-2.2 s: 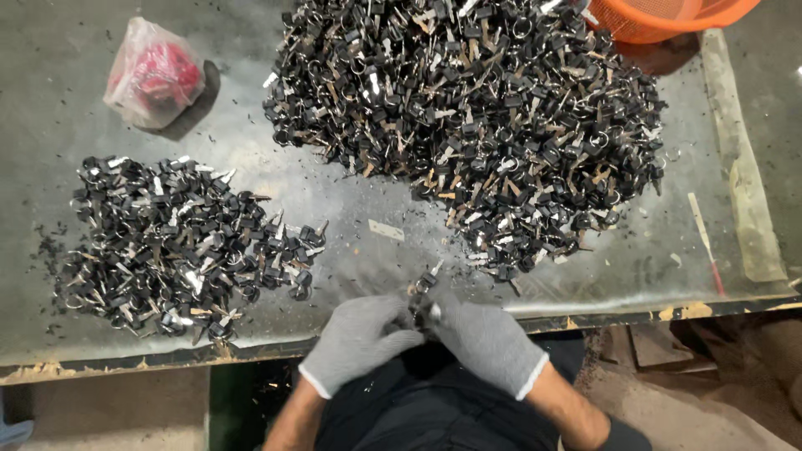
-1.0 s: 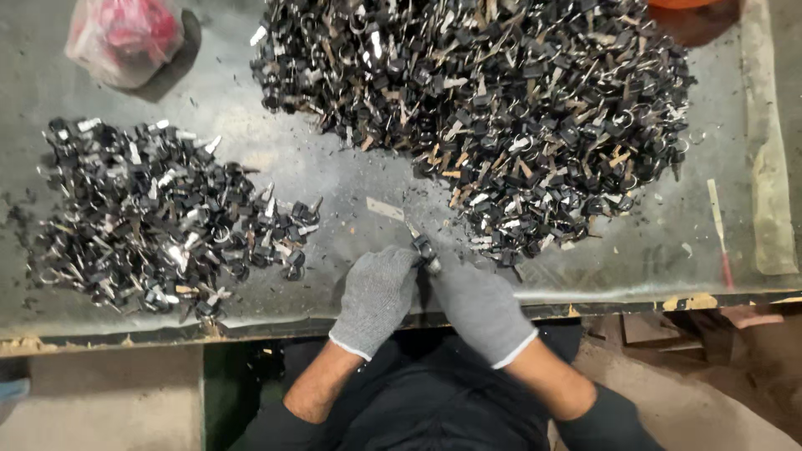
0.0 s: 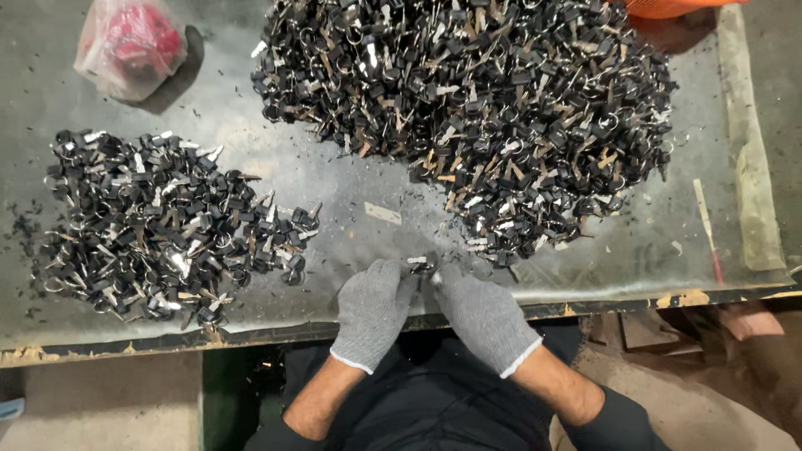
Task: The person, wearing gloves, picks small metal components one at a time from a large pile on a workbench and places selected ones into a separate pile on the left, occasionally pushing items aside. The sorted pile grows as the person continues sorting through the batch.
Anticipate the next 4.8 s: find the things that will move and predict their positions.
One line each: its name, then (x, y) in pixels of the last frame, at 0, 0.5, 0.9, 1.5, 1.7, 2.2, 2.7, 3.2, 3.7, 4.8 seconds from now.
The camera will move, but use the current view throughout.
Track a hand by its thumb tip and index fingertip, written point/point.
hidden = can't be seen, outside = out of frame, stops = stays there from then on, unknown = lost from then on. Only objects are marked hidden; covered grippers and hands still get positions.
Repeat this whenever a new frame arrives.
small trimming knife with taped handle: (435, 278) (427, 271) (455, 284) (450, 294) (453, 309) (470, 294) (460, 304) (443, 268) (418, 266) (433, 255)
black-headed keys on a ring: (421, 267) (421, 260) (299, 211) stops
black-headed keys on a ring: hidden hidden hidden (430, 289) (421, 297) (438, 307) (425, 294) (415, 260) (424, 252) (420, 248)
left hand: (411, 283)/(404, 276) (410, 286)/(406, 282) (378, 259)/(378, 248) (435, 285)/(430, 275) (434, 304)/(420, 295) (417, 307)/(434, 290) (406, 299)/(421, 275) (403, 275)/(394, 253) (402, 274)/(401, 267) (405, 279)/(401, 262)
right hand: (439, 298)/(448, 278) (430, 277)/(445, 268) (440, 293)/(449, 268) (443, 299)/(448, 274) (440, 318)/(435, 296) (449, 316)/(446, 298) (442, 314)/(439, 285) (447, 302)/(449, 291) (437, 276)/(442, 270) (425, 267)/(431, 245)

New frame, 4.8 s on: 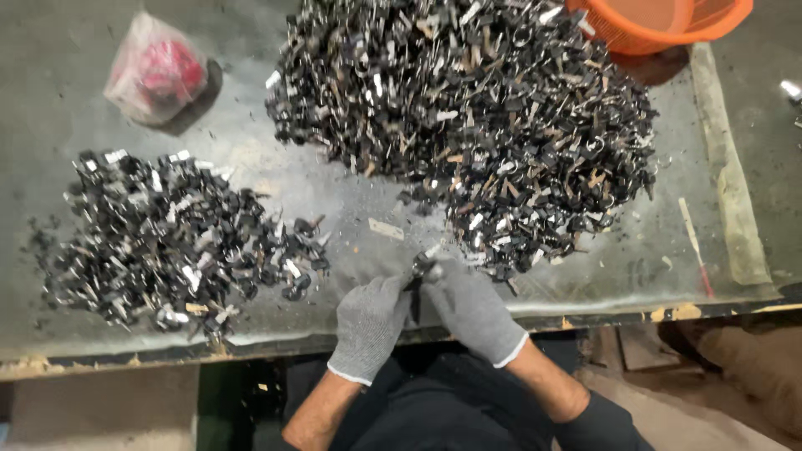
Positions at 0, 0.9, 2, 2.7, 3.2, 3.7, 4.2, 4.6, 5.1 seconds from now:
small trimming knife with taped handle: (434, 272) (427, 281) (425, 292) (434, 282) (423, 285) (411, 292) (425, 282) (421, 298) (416, 306)
black-headed keys on a ring: (421, 266) (414, 276) (418, 274) (414, 266) (409, 272) (409, 272) (407, 270) (412, 284) (412, 284)
left hand: (407, 296)/(402, 279) (414, 303)/(400, 304) (406, 297)/(402, 283) (403, 292)/(402, 280) (403, 294)/(404, 280) (395, 302)/(403, 279) (399, 296)/(388, 263) (397, 295)/(391, 290) (398, 308)/(404, 285)
right hand: (426, 283)/(432, 262) (425, 301)/(434, 283) (419, 307)/(432, 282) (429, 296)/(435, 271) (423, 300)/(430, 281) (430, 306)/(432, 292) (420, 295)/(430, 274) (426, 311)/(439, 300) (417, 322)/(427, 309)

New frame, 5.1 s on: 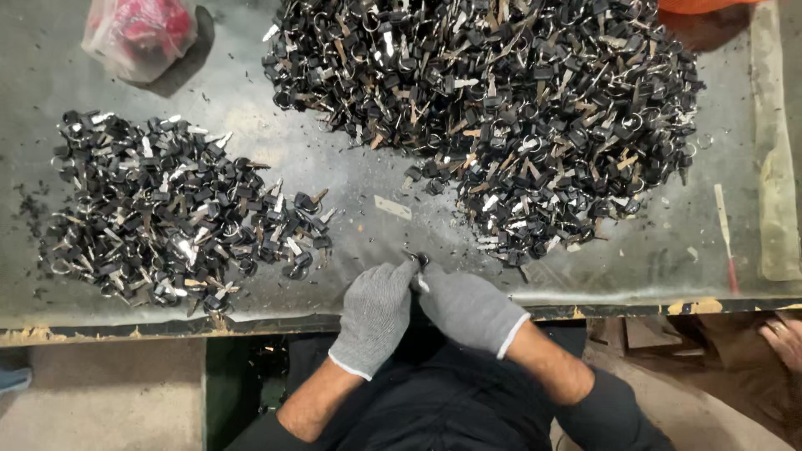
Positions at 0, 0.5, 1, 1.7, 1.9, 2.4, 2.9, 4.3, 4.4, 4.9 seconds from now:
small trimming knife with taped handle: (421, 283) (424, 262) (420, 275) (429, 270) (429, 267) (425, 264) (436, 276) (433, 275) (433, 275) (430, 264)
black-headed keys on a ring: (417, 261) (415, 258) (407, 254) (364, 247) hidden hidden hidden hidden hidden hidden
black-headed keys on a ring: hidden hidden hidden hidden hidden (422, 174) (411, 258) (414, 247) (416, 258) (416, 254)
small cluster of black-headed keys: (288, 236) (288, 236) (288, 236) (268, 236) (227, 209) hidden hidden hidden hidden hidden
left hand: (402, 285)/(410, 263) (406, 282)/(408, 264) (405, 286)/(416, 254) (342, 235)/(334, 212) (314, 209)/(299, 178) (420, 179)/(418, 159) (410, 272)/(399, 248) (412, 273)/(406, 238) (414, 272)/(404, 250) (407, 270)/(408, 252)
right hand: (421, 300)/(432, 287) (426, 288)/(431, 256) (430, 285)/(443, 281) (433, 282)/(446, 268) (428, 284)/(442, 272) (430, 281)/(440, 263) (442, 294)/(449, 272) (434, 288)/(445, 274) (433, 288)/(446, 272) (429, 278)/(438, 261)

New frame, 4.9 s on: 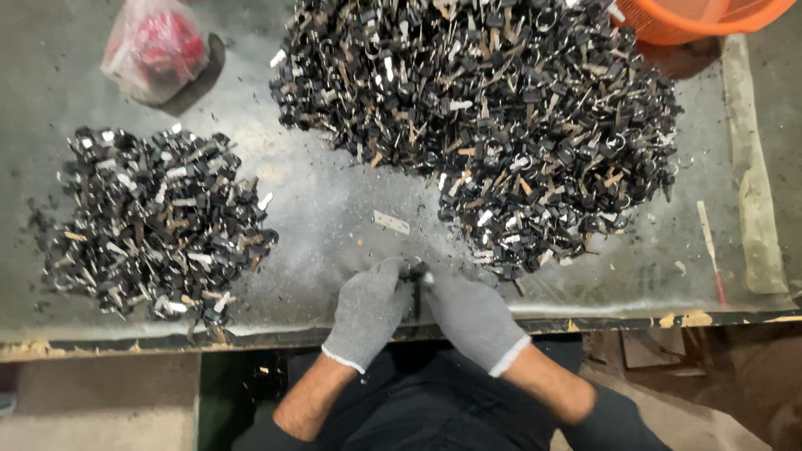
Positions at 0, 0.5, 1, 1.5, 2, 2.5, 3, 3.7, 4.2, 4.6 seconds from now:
right hand: (426, 293)/(435, 276) (425, 300)/(437, 277) (429, 289)/(439, 281) (425, 304)/(432, 272) (439, 291)/(443, 274) (444, 281)/(447, 270) (431, 284)/(441, 279) (429, 290)/(439, 273) stops

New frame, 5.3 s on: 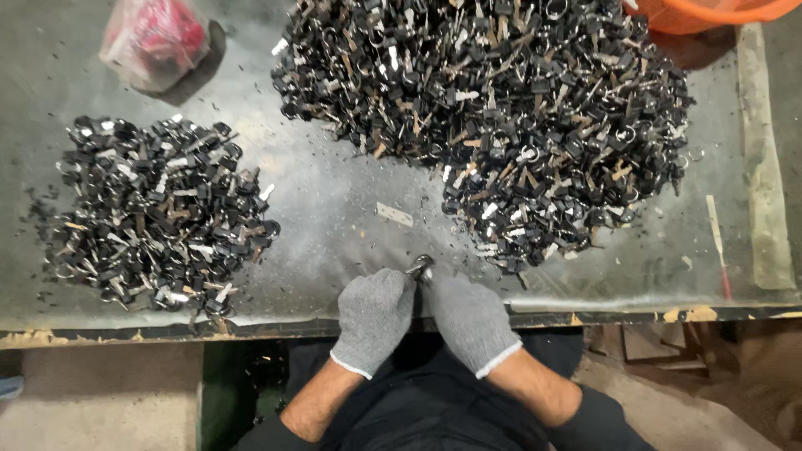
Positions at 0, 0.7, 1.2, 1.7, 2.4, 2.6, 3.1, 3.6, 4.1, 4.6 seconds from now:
small trimming knife with taped handle: (427, 274) (441, 260) (425, 264) (432, 272) (420, 277) (426, 274) (424, 282) (425, 266) (473, 283) (450, 300)
black-headed keys on a ring: (419, 266) (422, 258) (409, 262) (414, 265) (426, 258) (425, 258) (418, 256) (370, 241) (278, 212) (278, 212)
black-headed keys on a ring: hidden hidden hidden hidden hidden hidden hidden hidden (447, 207) (422, 294)
left hand: (409, 286)/(406, 287) (410, 269)/(422, 239) (404, 280)/(400, 248) (407, 279)/(406, 258) (401, 283)/(413, 256) (403, 281)/(402, 274) (407, 290)/(404, 288) (366, 250)/(364, 255) (435, 219)/(430, 211) (418, 304)/(419, 292)
right hand: (433, 281)/(447, 269) (446, 281)/(453, 269) (425, 278)/(436, 281) (431, 289)/(435, 282) (421, 293)/(429, 278) (433, 285)/(443, 272) (420, 301)/(424, 263) (425, 287)/(430, 279) (450, 282)/(466, 265) (432, 319)/(428, 303)

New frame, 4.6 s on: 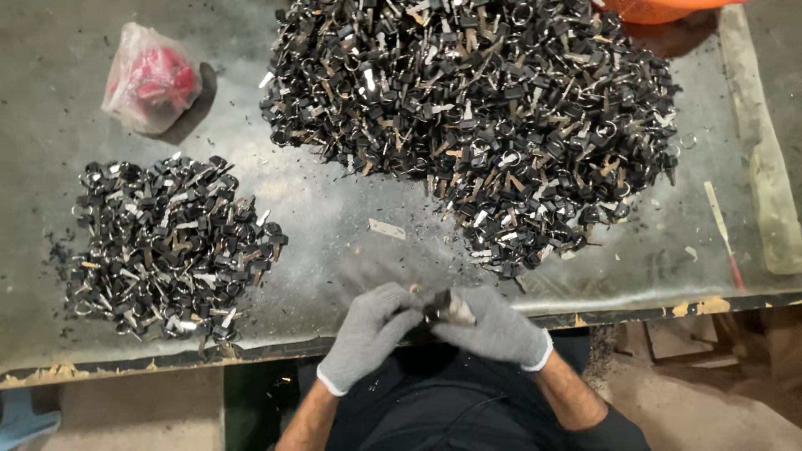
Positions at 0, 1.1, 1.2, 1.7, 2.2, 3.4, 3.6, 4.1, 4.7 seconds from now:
small trimming knife with taped handle: (452, 308) (419, 272) (420, 271) (431, 267) (425, 268) (434, 266) (432, 280) (421, 289) (438, 282)
black-headed keys on a ring: (424, 304) (420, 254) (421, 253) (422, 254) (416, 256) (414, 262) (419, 263) (415, 284) (406, 272)
left hand: (420, 315)/(420, 303) (401, 284)/(404, 268) (401, 285)/(405, 267) (408, 279)/(409, 272) (407, 280)/(409, 267) (407, 284)/(405, 267) (408, 287)/(406, 276) (402, 301)/(415, 273) (404, 300)/(404, 276)
right hand: (436, 329)/(430, 313) (443, 280)/(440, 273) (436, 291)/(437, 288) (436, 286)/(445, 257) (427, 288)/(421, 245) (428, 281)/(432, 263) (439, 299)/(446, 297) (442, 303)/(445, 294) (439, 300)/(448, 284)

